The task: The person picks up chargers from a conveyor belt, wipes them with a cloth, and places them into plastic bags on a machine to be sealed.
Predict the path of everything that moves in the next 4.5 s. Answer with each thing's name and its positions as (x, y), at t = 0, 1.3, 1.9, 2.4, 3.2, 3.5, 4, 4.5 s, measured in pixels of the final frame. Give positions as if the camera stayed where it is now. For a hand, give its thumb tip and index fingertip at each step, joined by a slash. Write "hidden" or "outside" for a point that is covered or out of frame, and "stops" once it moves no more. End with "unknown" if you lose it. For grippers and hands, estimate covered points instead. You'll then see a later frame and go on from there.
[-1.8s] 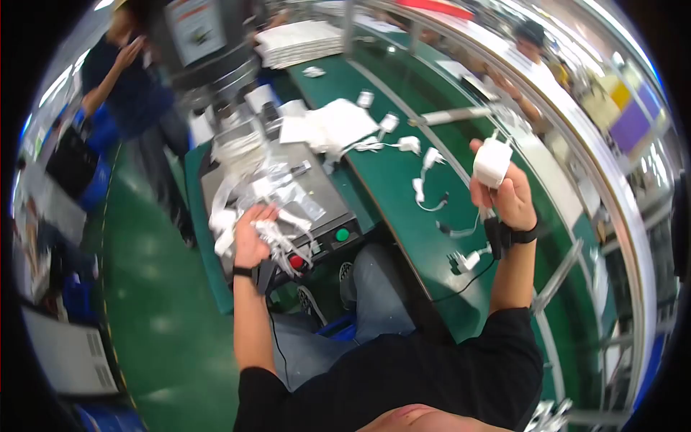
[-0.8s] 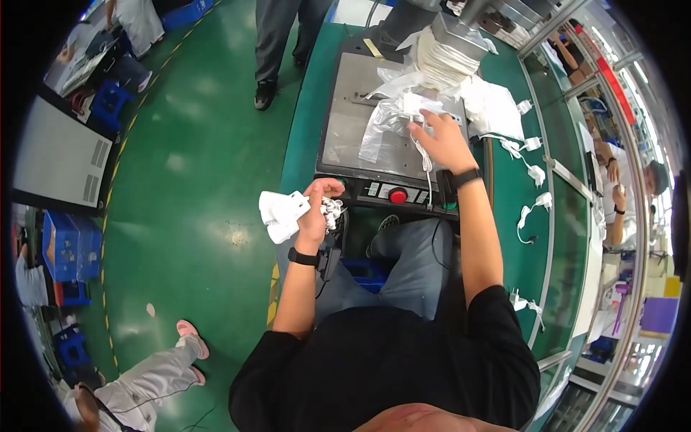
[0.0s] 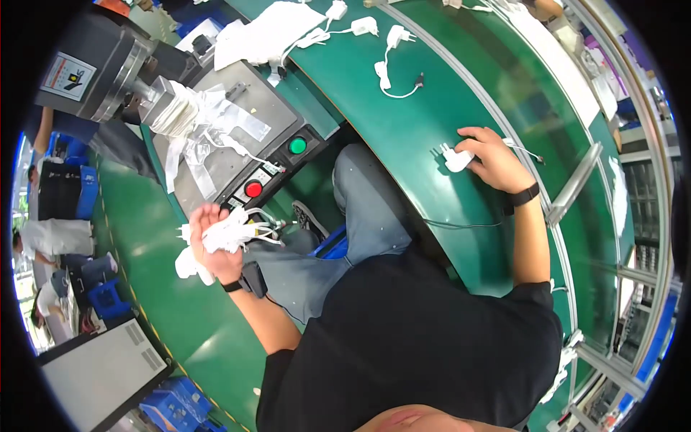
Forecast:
bunch of white chargers: (216, 244) (208, 269) (223, 229) (174, 248) (618, 221) (602, 258) (603, 272) (603, 272)
white charger with cable: (201, 132) (173, 268) hidden hidden hidden hidden hidden hidden
white charger with cable: (457, 159) (201, 122) stops
left hand: (191, 228)/(196, 207) (198, 258)/(203, 235) (218, 208)/(231, 202) (170, 239)/(184, 220) (378, 215)/(394, 221) (309, 198)/(328, 206) (284, 210)/(303, 212) (246, 244)/(261, 240)
right hand: (473, 155)/(458, 139) (217, 129)/(215, 115) (323, 113)/(322, 130) (224, 267)/(200, 235) (611, 224)/(619, 224) (597, 285)/(598, 296) (563, 87)/(555, 86) (500, 49)/(501, 38)

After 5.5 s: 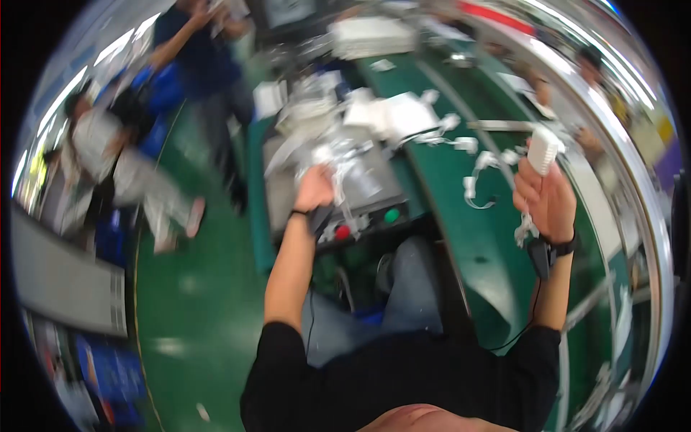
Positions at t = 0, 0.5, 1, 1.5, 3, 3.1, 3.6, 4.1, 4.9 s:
white charger with cable: (323, 158) (313, 217) (307, 256) (293, 234) (608, 355) (608, 355) (608, 355) (608, 355) hidden
white charger with cable: (544, 148) (339, 154) stops
white charger with cable: (486, 160) (486, 160) (486, 160) (486, 160) (495, 162) (496, 164) (516, 134) (530, 130) (541, 134)
left hand: (321, 166)/(324, 173) (316, 235)/(333, 232) (306, 264)/(317, 259) (297, 245)/(308, 242) (361, 294)/(361, 288) (341, 296)/(340, 291) (315, 311)/(312, 311) (306, 304)/(306, 305) (303, 301)/(305, 305)
right hand: (556, 158)/(522, 136) (348, 158)/(350, 168) (335, 171)/(342, 162) (411, 208)/(406, 219) (485, 163)/(497, 183) (485, 163)/(497, 177) (509, 144)/(509, 129) (519, 138)/(518, 119) (530, 142)/(527, 120)

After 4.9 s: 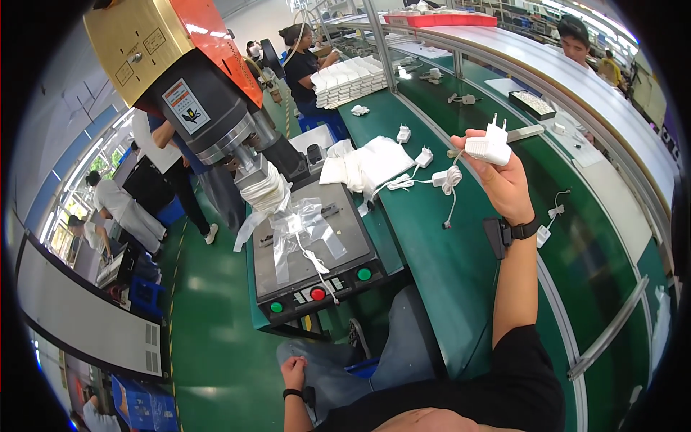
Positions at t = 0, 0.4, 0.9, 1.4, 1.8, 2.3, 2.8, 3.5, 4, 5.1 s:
white charger with cable: (489, 146) (482, 146) (485, 153) (444, 165) (355, 245) (320, 322) (343, 315) (391, 297) (422, 289) (427, 289)
white wiping cloth: (354, 170) (354, 170) (354, 170) (354, 170) (354, 170) (385, 164) (435, 65) (464, 279) (504, 290) (442, 311)
left hand: (302, 358)/(304, 362) (301, 359)/(304, 365) (304, 357)/(308, 361) (335, 315)/(335, 313) (360, 258)/(360, 239) (331, 329)/(333, 317) (353, 329)/(357, 316) (407, 311)/(406, 305) (436, 308)/(432, 279) (424, 312)/(428, 285)
right hand: (478, 162)/(469, 133) (475, 164)/(468, 133) (469, 157)/(472, 165) (446, 173)/(427, 168) (366, 212)/(355, 208) (361, 145)/(356, 139) (475, 40)/(444, 28) (485, 264)/(483, 248) (540, 255)/(531, 236) (445, 310)/(441, 277)

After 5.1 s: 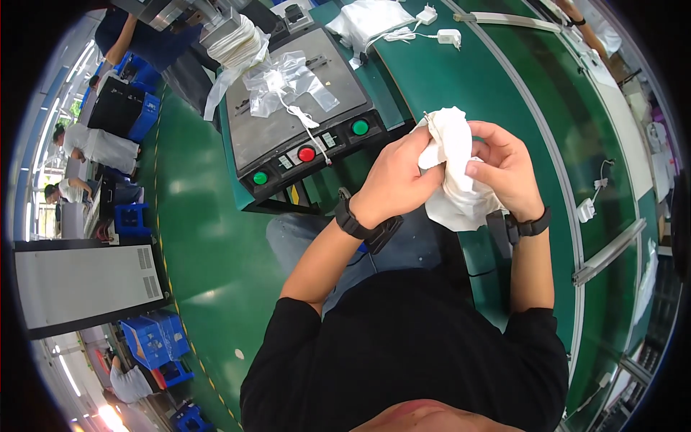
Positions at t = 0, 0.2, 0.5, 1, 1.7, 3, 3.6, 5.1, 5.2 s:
white charger with cable: (443, 140) (447, 146) (449, 162) (431, 154) (424, 161) (307, 204) (322, 206) (321, 198) (301, 190)
white wiping cloth: (459, 171) (453, 174) (460, 188) (463, 177) (469, 174) (295, 18) (279, 51) hidden hidden
white charger with cable: (585, 211) (585, 211) (585, 211) (585, 211) (585, 211) (585, 211) (585, 211) (578, 180) (537, 148)
left hand: (440, 168)/(444, 135) (435, 173)/(436, 146) (436, 179)/(435, 156) (440, 169)/(435, 153) (435, 186)/(436, 150) (327, 217)/(326, 201) (330, 221)/(330, 211) (346, 207)/(346, 192) (327, 198)/(328, 182)
right hand: (466, 166)/(460, 128) (451, 170)/(460, 140) (446, 172)/(455, 154) (477, 140)/(481, 133) (492, 138)/(493, 132) outside (291, 44)/(292, 33) (571, 184)/(577, 168) (527, 130)/(531, 115)

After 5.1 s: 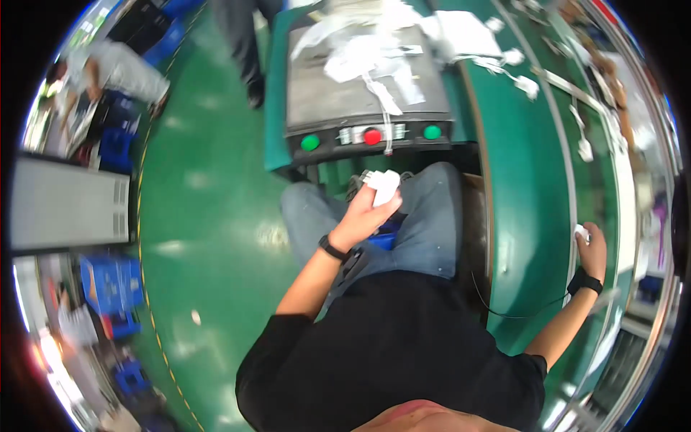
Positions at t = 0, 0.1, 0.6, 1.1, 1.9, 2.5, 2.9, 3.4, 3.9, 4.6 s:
white charger with cable: (358, 54) (358, 54) (358, 54) (358, 54) (355, 54) (282, 187) (287, 136) (591, 218) (615, 283) hidden
white charger with cable: (382, 186) (374, 173) (396, 123) (484, 99) (434, 85) (356, 48) (356, 50) (356, 50) (356, 50) (351, 56)
white charger with cable: (582, 233) (565, 200) (560, 190) (560, 190) (560, 190) (560, 190) (560, 190) (560, 190) (560, 190) (420, 80)
left hand: (397, 201)/(397, 186) (390, 188)/(392, 171) (396, 142)/(385, 113) (347, 80)/(339, 66) (352, 68)/(364, 73) (301, 192)/(312, 194) (303, 150)/(311, 147) (479, 250)/(504, 222) (376, 154)/(380, 154) (352, 71)/(367, 74)
right hand: (576, 235)/(583, 223) (562, 184)/(568, 173) (396, 127)/(390, 117) (476, 115)/(477, 111) (465, 98)/(453, 106) (355, 67)/(361, 54) (431, 107)/(427, 114) (552, 234)/(562, 196) (601, 280)/(611, 277) (440, 81)/(431, 86)

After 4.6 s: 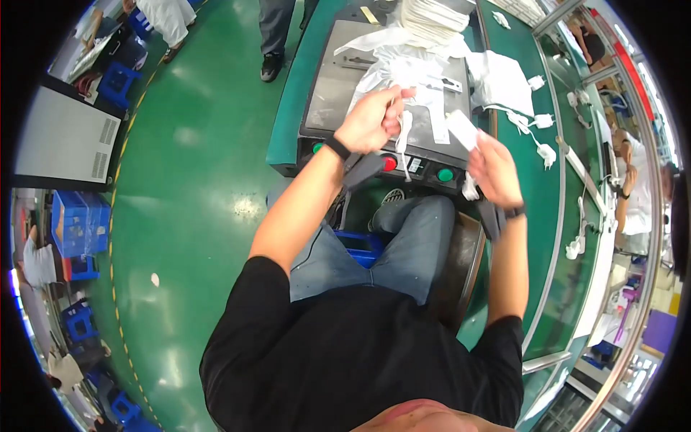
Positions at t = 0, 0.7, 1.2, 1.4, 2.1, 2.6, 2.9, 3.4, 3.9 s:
white charger with cable: (402, 76) (298, 144) (301, 108) (496, 218) (525, 407) (518, 400) stops
white charger with cable: (462, 130) (410, 71) (408, 71) stops
white charger with cable: (574, 248) (574, 248) (574, 248) (574, 248) (574, 248) (580, 250) (597, 247) (620, 266) (651, 290)
left hand: (397, 91)/(410, 100) (319, 159)/(330, 164) (321, 138)/(329, 146) (432, 262)/(479, 230) (316, 248)/(317, 219) (321, 258)/(315, 239) (325, 251)/(319, 235) (347, 243)/(342, 226) (363, 242)/(360, 229)
right hand: (480, 135)/(469, 136) (413, 88)/(419, 75) (428, 175)/(428, 166) (476, 234)/(473, 196) (538, 401)/(539, 403) (568, 259)/(570, 245) (580, 247)/(590, 235) (597, 257)/(608, 245) (636, 266)/(643, 262)

